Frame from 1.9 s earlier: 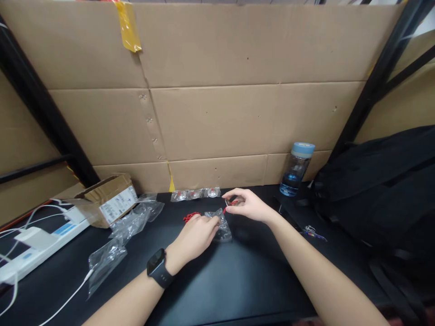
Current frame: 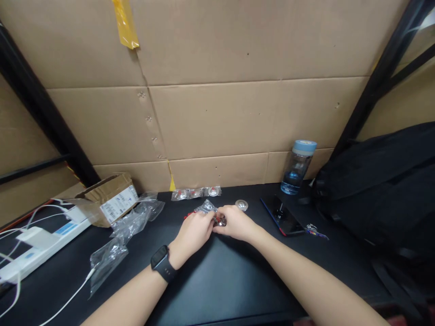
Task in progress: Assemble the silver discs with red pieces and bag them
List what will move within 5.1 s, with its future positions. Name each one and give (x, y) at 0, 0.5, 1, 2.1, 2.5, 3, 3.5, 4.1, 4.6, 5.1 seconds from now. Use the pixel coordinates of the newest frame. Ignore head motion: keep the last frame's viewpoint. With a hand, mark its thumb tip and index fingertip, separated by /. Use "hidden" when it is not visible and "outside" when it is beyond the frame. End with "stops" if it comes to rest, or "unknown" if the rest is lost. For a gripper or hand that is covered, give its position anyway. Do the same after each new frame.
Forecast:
silver disc with red piece: (221, 220) (222, 224) (221, 220) (217, 217) (220, 216) (220, 212) (218, 210) stops
small clear plastic bag: (210, 211) (212, 212) (212, 210) (213, 212) (215, 211) (216, 214) (215, 214) (218, 219) (218, 218) (216, 207)
left hand: (211, 220)/(213, 222) (208, 226)/(216, 225) (209, 227)/(219, 225) (212, 227)/(218, 217) (213, 228)/(220, 217) (211, 231)/(221, 217) (212, 231)/(221, 219) (205, 225)/(214, 221) (207, 223)/(211, 224) (207, 210)/(208, 213)
right hand: (215, 229)/(219, 223) (224, 232)/(221, 230) (219, 229)/(220, 223) (221, 221)/(222, 215) (223, 220)/(223, 213) (222, 214)/(222, 209) (221, 214)/(222, 208) (229, 218)/(227, 217) (227, 220)/(224, 219) (227, 212)/(228, 210)

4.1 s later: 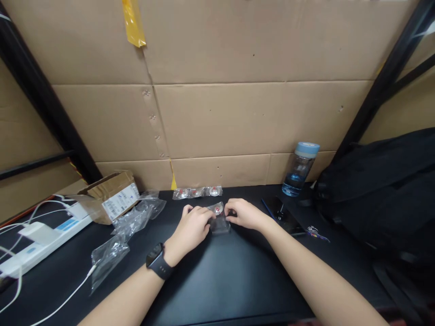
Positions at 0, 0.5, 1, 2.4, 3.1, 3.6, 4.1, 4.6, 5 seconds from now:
silver disc with red piece: (218, 209) (218, 209) (218, 209) (223, 222) (221, 220) (221, 210) (220, 203) (246, 190) (239, 194)
small clear plastic bag: (219, 218) (219, 217) (218, 206) (223, 223) (221, 220) (219, 210) (218, 203) (244, 190) (238, 194)
left hand: (206, 224)/(215, 220) (208, 222)/(212, 223) (209, 210)/(209, 213) (216, 222)/(224, 217) (219, 230)/(223, 221) (213, 213)/(214, 217) (214, 212)/(214, 220) (221, 231)/(223, 233) (223, 235)/(227, 235)
right hand: (230, 218)/(228, 217) (228, 220)/(225, 219) (228, 211)/(229, 210) (229, 218)/(223, 214) (229, 223)/(222, 222) (224, 218)/(221, 210) (223, 209)/(223, 202) (250, 191)/(249, 181) (246, 195)/(241, 195)

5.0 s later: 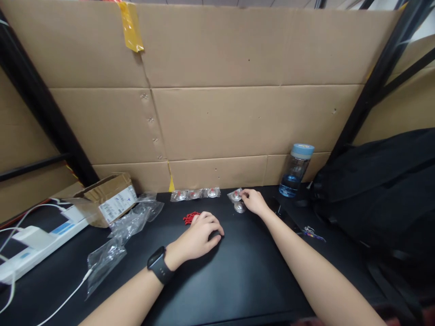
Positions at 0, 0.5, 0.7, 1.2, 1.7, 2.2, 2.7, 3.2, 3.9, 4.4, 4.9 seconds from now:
silver disc with red piece: (237, 196) (232, 195) (232, 194) (226, 190) stops
small clear plastic bag: (235, 196) (232, 195) (231, 194) (227, 190) stops
silver disc: (239, 207) (239, 207) (239, 207) (239, 207) (240, 207) (239, 205) (218, 204) (213, 207) stops
left hand: (220, 236)/(225, 237) (220, 237)/(225, 236) (220, 237)/(225, 236) (204, 220)/(213, 219) (198, 229)/(197, 225) (202, 224)/(201, 227) (207, 211)/(205, 213) (210, 212)/(210, 213) stops
right hand: (243, 196)/(239, 196) (236, 197)/(234, 198) (232, 200)/(232, 201) (236, 203)/(233, 196) (241, 211)/(236, 206) (241, 209)/(236, 205) (218, 213)/(216, 196) (215, 217)/(214, 198) (212, 219)/(211, 207) stops

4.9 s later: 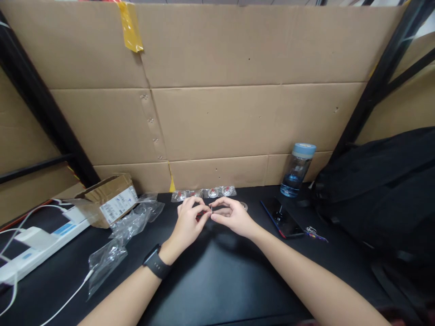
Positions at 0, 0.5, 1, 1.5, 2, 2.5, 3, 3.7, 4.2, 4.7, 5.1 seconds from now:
silver disc: (211, 210) (212, 211) (212, 210) (211, 211) (211, 211) (213, 212) (221, 217) (222, 220) (223, 224) stops
small red piece: (210, 211) (211, 211) (211, 210) (210, 212) (210, 212) (212, 213) (221, 214) (224, 217) (225, 219) (229, 219) (229, 219)
left hand: (208, 211)/(210, 213) (208, 213)/(210, 215) (208, 212)/(210, 213) (206, 212)/(209, 212) (205, 212)/(209, 214) (208, 212)/(210, 214) (216, 223)/(221, 219) (219, 236)/(227, 221) (167, 219)/(174, 203) (162, 217)/(170, 207) (166, 219)/(175, 210)
right hand: (213, 217)/(213, 207) (211, 215)/(213, 214) (212, 217)/(214, 209) (212, 217)/(213, 209) (211, 216)/(213, 212) (212, 214)/(212, 216) (221, 212)/(221, 214) (224, 215)/(225, 216) (227, 219)/(226, 219) (231, 207)/(232, 208) (232, 206)/(234, 207)

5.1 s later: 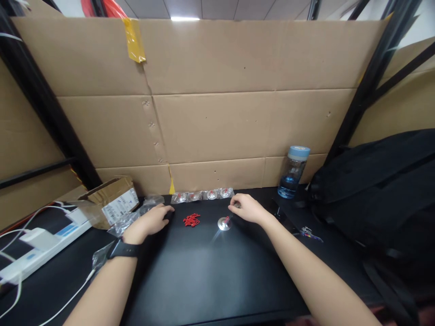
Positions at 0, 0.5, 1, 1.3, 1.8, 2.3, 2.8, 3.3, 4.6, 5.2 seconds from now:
small clear plastic bag: (154, 202) (154, 202) (161, 202) (166, 206) (170, 205) (186, 200) (181, 201) stops
left hand: (166, 220)/(174, 212) (171, 216)/(166, 205) (160, 217)/(175, 205) (158, 212)/(173, 201) (167, 189)/(171, 182) (178, 196)/(183, 192) (177, 199)/(186, 197) (180, 209)/(189, 200) (193, 232)/(193, 231) (183, 232)/(188, 230)
right hand: (230, 207)/(232, 208) (231, 208)/(232, 209) (232, 209)/(232, 208) (234, 215)/(232, 209) (239, 214)/(233, 209) stops

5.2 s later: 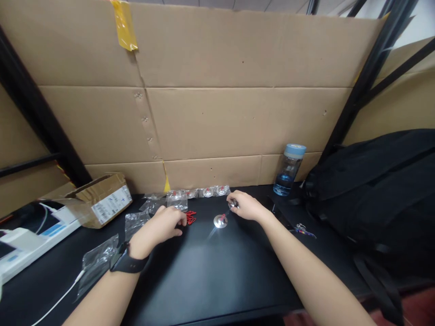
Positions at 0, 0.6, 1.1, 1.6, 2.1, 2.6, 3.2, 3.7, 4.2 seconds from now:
silver disc: (232, 204) (232, 204) (232, 205) (231, 204) (225, 198) (215, 203) (206, 208) stops
small red piece: hidden hidden hidden (195, 216) (200, 207) (204, 208) stops
left hand: (179, 231)/(184, 228) (185, 228)/(196, 218) (188, 221)/(196, 218) (189, 217)/(190, 220) (195, 212)/(196, 213) (204, 210)/(204, 208) (205, 211)/(206, 211) (204, 210)/(205, 210) (202, 209)/(204, 211)
right hand: (234, 208)/(229, 203) (233, 209)/(230, 205) (233, 210)/(230, 206) (232, 209)/(229, 204) (224, 204)/(222, 197) (216, 210)/(213, 203) (207, 217)/(207, 203) stops

